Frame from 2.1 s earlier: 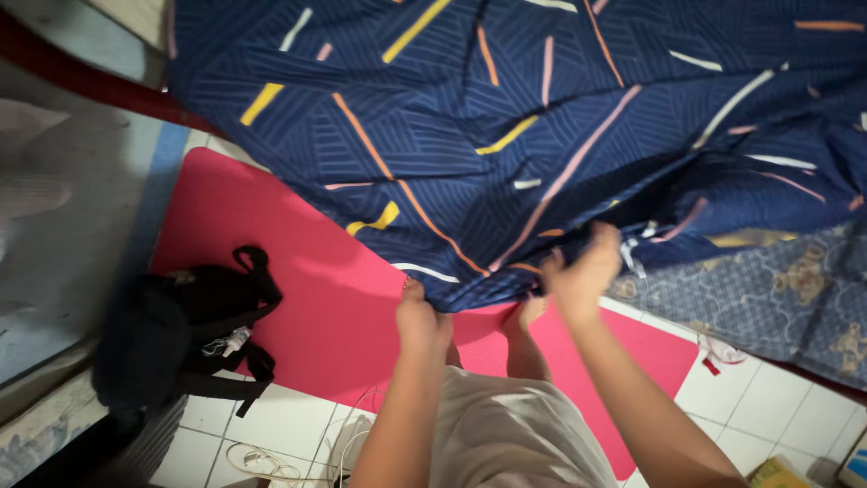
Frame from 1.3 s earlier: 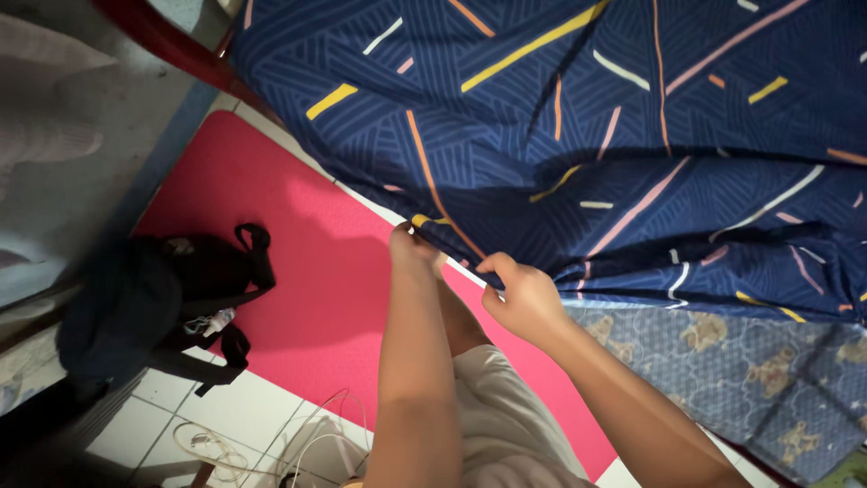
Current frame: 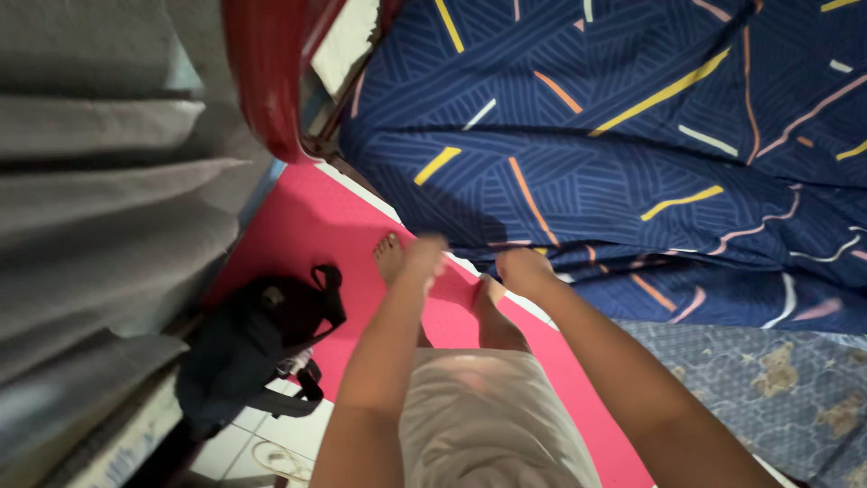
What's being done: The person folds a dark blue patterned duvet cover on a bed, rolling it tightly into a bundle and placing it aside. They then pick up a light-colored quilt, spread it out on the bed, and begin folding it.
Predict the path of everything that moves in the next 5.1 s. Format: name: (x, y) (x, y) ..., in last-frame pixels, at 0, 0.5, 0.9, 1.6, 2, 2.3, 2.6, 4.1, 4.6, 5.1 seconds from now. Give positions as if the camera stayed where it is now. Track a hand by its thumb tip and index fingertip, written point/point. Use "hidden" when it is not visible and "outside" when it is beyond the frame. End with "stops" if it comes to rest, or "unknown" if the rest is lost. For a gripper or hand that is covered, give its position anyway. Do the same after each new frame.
dark blue patterned bed sheet: (610, 156) (597, 145) (596, 150) (607, 120) (595, 102) (603, 95) (647, 100) (638, 107) (660, 124) (693, 125)
left hand: (434, 238)/(438, 242) (351, 139)/(344, 135) (338, 143)/(344, 141) (448, 178)/(443, 180) (520, 230)/(513, 220) (458, 224)/(466, 223) (458, 149)/(466, 147) (428, 147)/(436, 145) (434, 166)/(433, 165) (374, 94)/(381, 98)
right hand: (508, 273)/(505, 272) (483, 254)/(481, 253) (468, 238)/(468, 232) (372, 171)/(360, 143) (389, 159)/(401, 134) (402, 152)/(422, 139) (460, 171)/(470, 163) (457, 168)/(465, 157) (473, 245)/(483, 237) (520, 254)/(520, 257)

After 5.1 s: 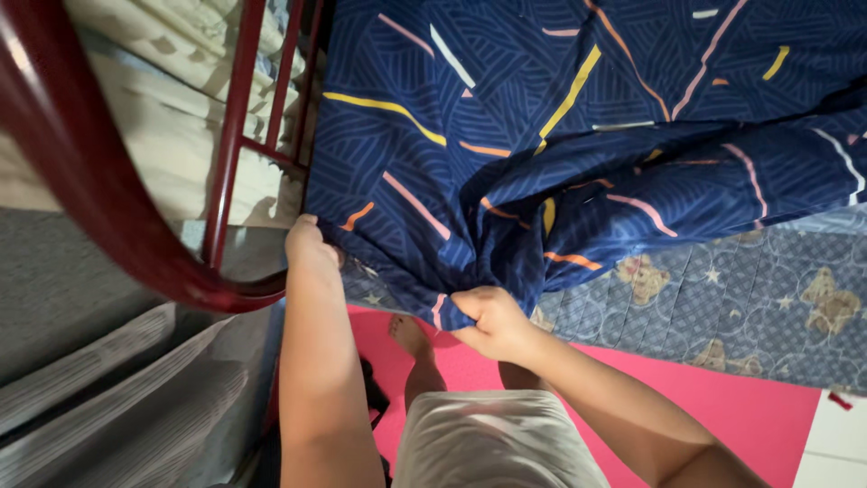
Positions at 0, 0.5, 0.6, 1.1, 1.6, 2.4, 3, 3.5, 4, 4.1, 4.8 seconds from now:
dark blue patterned bed sheet: (569, 136) (603, 88) (605, 87) (646, 59) (661, 63) (635, 66) (645, 67) (595, 65) (578, 60) (579, 61) (606, 32)
left hand: (317, 214)/(326, 213) (372, 177)/(388, 177) (401, 163)/(419, 169) (491, 147)/(494, 164) (459, 122)/(465, 123) (492, 157)/(495, 162) (448, 23)/(450, 34) (376, 102)/(383, 112) (385, 103)/(381, 112) (394, 90)/(391, 99) (599, 157)/(630, 129)
right hand: (443, 319)/(448, 320) (537, 274)/(531, 268) (542, 250)/(537, 243) (566, 189)/(573, 171) (585, 118)/(597, 106) (553, 177)/(561, 129) (640, 199)/(655, 180) (677, 171)/(676, 169) (651, 190)/(642, 189) (661, 184)/(656, 191) (667, 200)/(693, 176)

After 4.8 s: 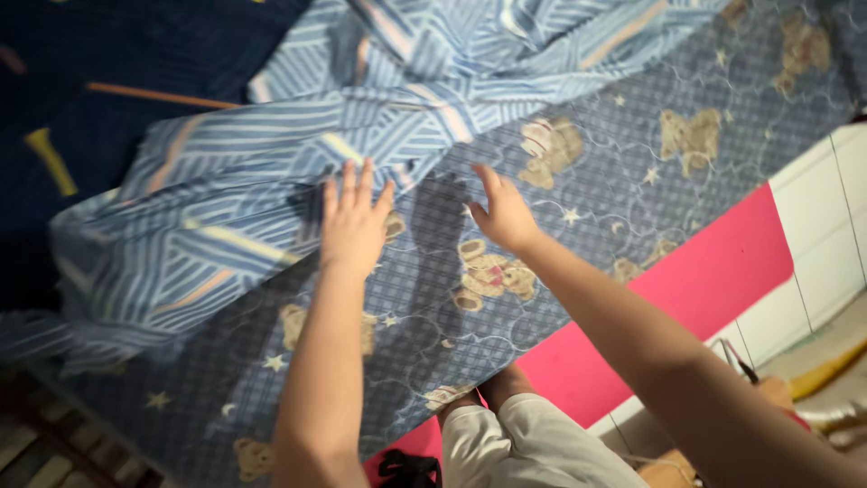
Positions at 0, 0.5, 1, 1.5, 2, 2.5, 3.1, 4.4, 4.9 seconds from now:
dark blue patterned bed sheet: (257, 122) (266, 77) (240, 16) outside stops
left hand: (380, 221)/(378, 177) (270, 149)/(257, 139) (287, 232)/(236, 199) (414, 268)/(379, 242) (606, 201)/(576, 177) (654, 113)/(636, 83) outside outside outside
right hand: (471, 205)/(473, 166) (538, 266)/(534, 256) (534, 269)/(526, 257) (557, 239)/(549, 231) (687, 151)/(677, 148) (748, 118)/(739, 114) (710, 47)/(701, 42) outside unknown

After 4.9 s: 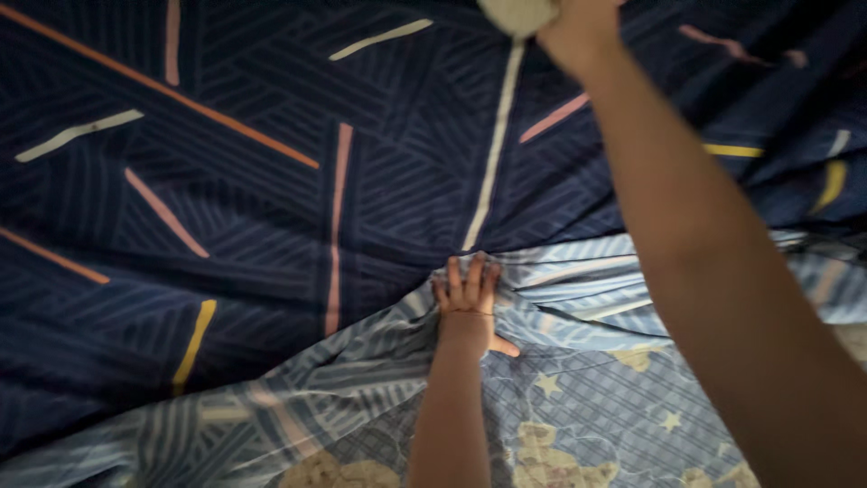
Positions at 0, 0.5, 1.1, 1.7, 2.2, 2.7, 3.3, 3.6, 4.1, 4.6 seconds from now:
large white teddy bear: (576, 146) (830, 249) outside outside outside outside outside outside outside outside
left hand: (517, 359)/(492, 262) (505, 349)/(475, 257) outside/(556, 470) outside outside outside outside outside outside outside

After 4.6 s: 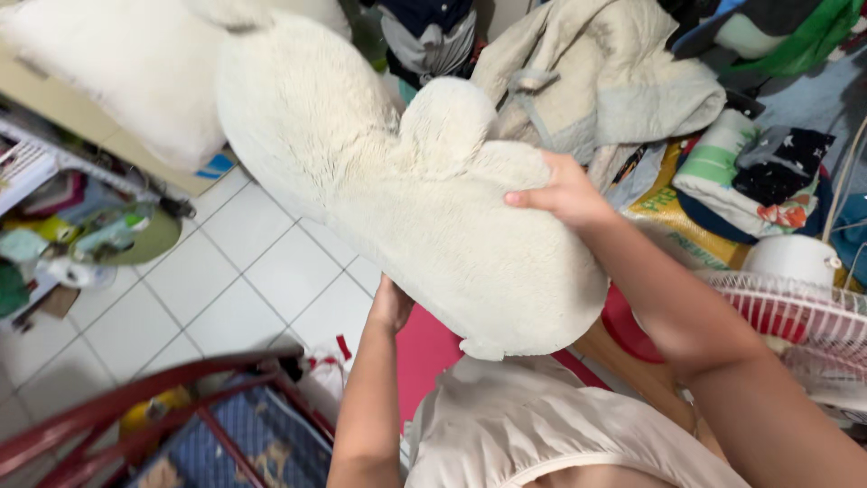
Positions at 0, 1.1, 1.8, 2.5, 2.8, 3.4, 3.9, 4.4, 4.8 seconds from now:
large white teddy bear: (413, 197) outside outside outside outside outside hidden hidden hidden
left hand: (386, 258)/(407, 257) outside outside outside/(383, 8) outside (388, 197)/(357, 225) (486, 371)/(489, 420) (489, 484)/outside outside
right hand: (509, 200)/(500, 166) outside outside outside outside (366, 142)/(344, 143) (410, 314)/(392, 331) (397, 469)/outside outside

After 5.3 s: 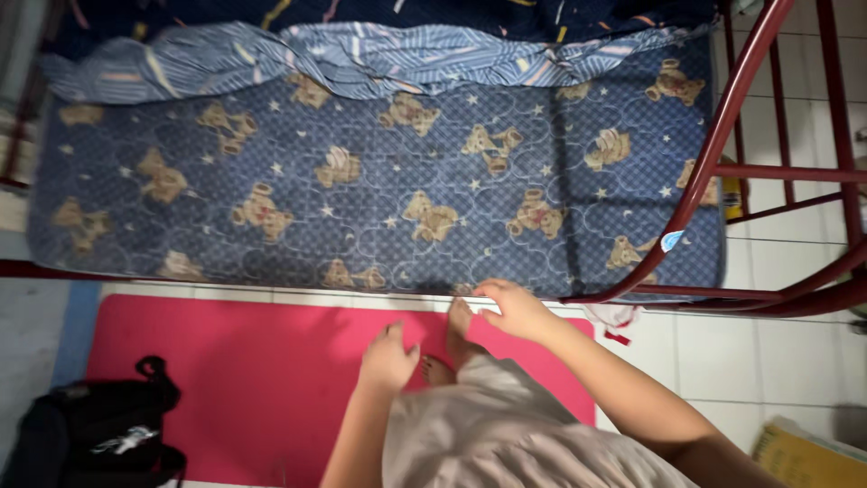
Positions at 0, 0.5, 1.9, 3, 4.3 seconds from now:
dark blue patterned bed sheet: (379, 41) (379, 41) (379, 41) (379, 41) outside
left hand: (416, 345)/(398, 321) (424, 275)/(406, 239) (108, 268)/(106, 250) (68, 180)/(71, 170) (102, 44)/(124, 57)
right hand: (483, 316)/(475, 295) (463, 251)/(459, 232) (190, 229)/(192, 212) (87, 151)/(88, 138) (162, 51)/(176, 65)

